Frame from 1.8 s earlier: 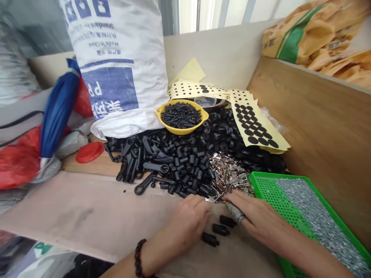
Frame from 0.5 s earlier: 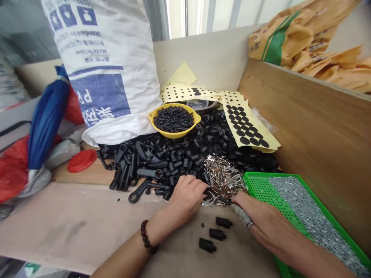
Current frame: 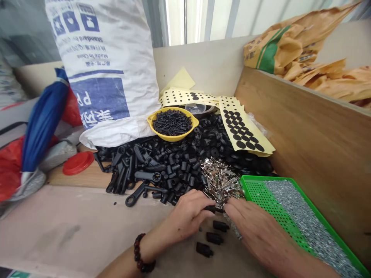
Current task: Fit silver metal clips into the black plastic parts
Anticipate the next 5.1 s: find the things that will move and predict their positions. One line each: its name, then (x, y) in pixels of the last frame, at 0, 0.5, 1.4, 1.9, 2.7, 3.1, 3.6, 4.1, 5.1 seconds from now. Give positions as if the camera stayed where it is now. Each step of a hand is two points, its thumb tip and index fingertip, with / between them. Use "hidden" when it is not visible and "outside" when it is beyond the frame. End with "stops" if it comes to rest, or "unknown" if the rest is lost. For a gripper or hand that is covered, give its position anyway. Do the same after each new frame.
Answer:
black plastic cylinder part: (210, 208) (210, 219) (217, 226) (213, 227) (227, 217) hidden hidden hidden hidden
left hand: (212, 211)/(217, 207) (213, 224)/(221, 216) (217, 229)/(227, 221) (216, 228)/(224, 226) (227, 220)/(228, 219) (191, 212)/(193, 217) (175, 216)/(179, 220) (171, 211)/(175, 214) (195, 210)/(194, 206)
right hand: (242, 220)/(229, 226) (231, 227)/(221, 232) (224, 228)/(228, 242) (227, 241)/(218, 243) (255, 226)/(229, 207) (229, 217)/(213, 216) (209, 217)/(198, 216) (204, 223)/(193, 228) (224, 226)/(201, 218)

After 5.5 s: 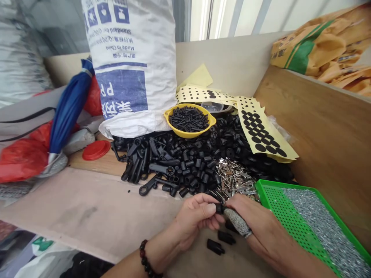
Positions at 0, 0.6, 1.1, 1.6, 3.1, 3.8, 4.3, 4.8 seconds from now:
black plastic cylinder part: (219, 208) (220, 214) (222, 216) (221, 208) hidden (217, 215) stops
black plastic cylinder part: hidden hidden hidden hidden hidden hidden (206, 204) (215, 207)
left hand: (219, 206)/(218, 205) (226, 215)/(224, 211) (223, 220)/(227, 217) (225, 211)/(229, 211) (189, 212)/(192, 216) (201, 203)/(202, 199) (200, 205)/(209, 200) (215, 205)/(213, 203)
right hand: (239, 215)/(226, 215) (238, 225)/(233, 235) (234, 227)/(229, 235) (245, 216)/(232, 219) (208, 213)/(197, 214) (227, 202)/(213, 202) (240, 210)/(225, 208) (236, 214)/(226, 219)

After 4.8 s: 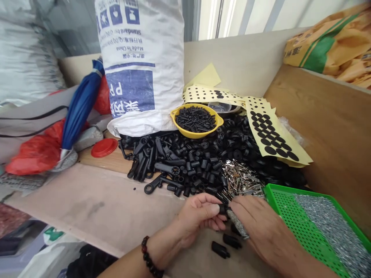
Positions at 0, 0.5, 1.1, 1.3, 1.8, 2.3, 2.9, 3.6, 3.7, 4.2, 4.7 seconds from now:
black plastic cylinder part: (221, 208) (223, 215) (217, 218) (214, 227) (213, 221) stops
black plastic cylinder part: hidden hidden hidden hidden hidden hidden hidden (216, 196) (219, 200) (225, 210) (226, 217)
left hand: (222, 206)/(219, 204) (225, 216)/(225, 214) (220, 225)/(216, 220) (213, 232)/(215, 231) (209, 208)/(213, 208) (211, 200)/(211, 202) (212, 196)/(210, 198) (217, 199)/(219, 195) (221, 206)/(224, 201) (227, 213)/(235, 210) (228, 217)/(235, 218)

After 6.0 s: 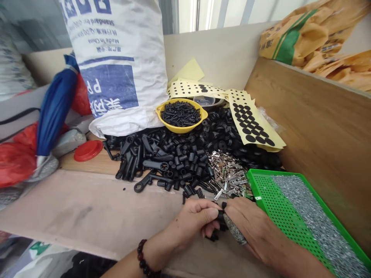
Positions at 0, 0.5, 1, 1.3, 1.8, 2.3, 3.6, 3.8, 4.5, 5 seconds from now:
black plastic cylinder part: (220, 215) (204, 216) (203, 219) (198, 219) stops
black plastic cylinder part: hidden hidden hidden hidden hidden hidden (205, 196) (207, 198) (206, 202) (181, 217)
left hand: (221, 210)/(222, 216) (206, 220)/(208, 219) (200, 221)/(204, 226) (183, 201)/(190, 201) (187, 193)/(189, 197) (186, 197)/(192, 196) (203, 194)/(205, 192) (205, 195)/(206, 195) (210, 202)/(209, 201) (180, 219)/(182, 218)
right hand: (234, 225)/(228, 229) (238, 218)/(216, 204) (233, 206)/(215, 201) (222, 202)/(207, 200) (214, 200)/(201, 202) (227, 202)/(213, 201) (222, 205)/(212, 208) (224, 207)/(216, 214) (218, 210)/(218, 221) (217, 212)/(201, 211)

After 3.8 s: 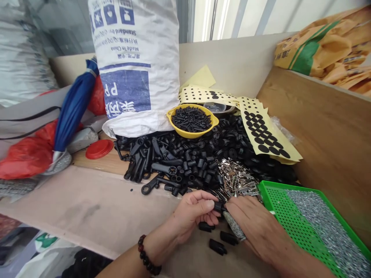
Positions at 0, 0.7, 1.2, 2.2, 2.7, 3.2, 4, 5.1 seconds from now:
black plastic cylinder part: (218, 206) (217, 211) (189, 224) (192, 223) stops
black plastic cylinder part: hidden hidden hidden hidden (207, 198) (222, 210) (220, 212) (195, 207)
left hand: (218, 203)/(217, 203) (223, 211)/(220, 209) (188, 225)/(190, 224) (196, 201)/(201, 196) (206, 192)/(206, 195) (224, 207)/(220, 207) (222, 207)/(218, 210) (190, 209)/(194, 214)
right hand: (236, 218)/(228, 224) (230, 221)/(229, 232) (228, 222)/(210, 219) (229, 209)/(217, 211) (239, 212)/(225, 211) (238, 222)/(224, 222) (233, 225)/(224, 230) (230, 212)/(215, 210)

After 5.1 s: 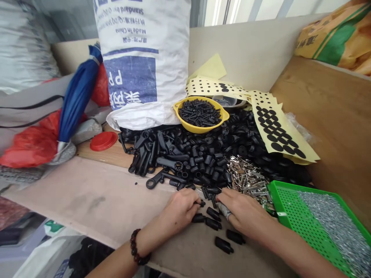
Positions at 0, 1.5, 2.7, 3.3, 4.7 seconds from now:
black plastic cylinder part: hidden hidden (210, 182) (232, 207) (242, 222)
left hand: (196, 205)/(199, 210) (193, 192)/(195, 194) (212, 179)/(207, 175) (239, 208)/(234, 205) (248, 225)/(240, 225)

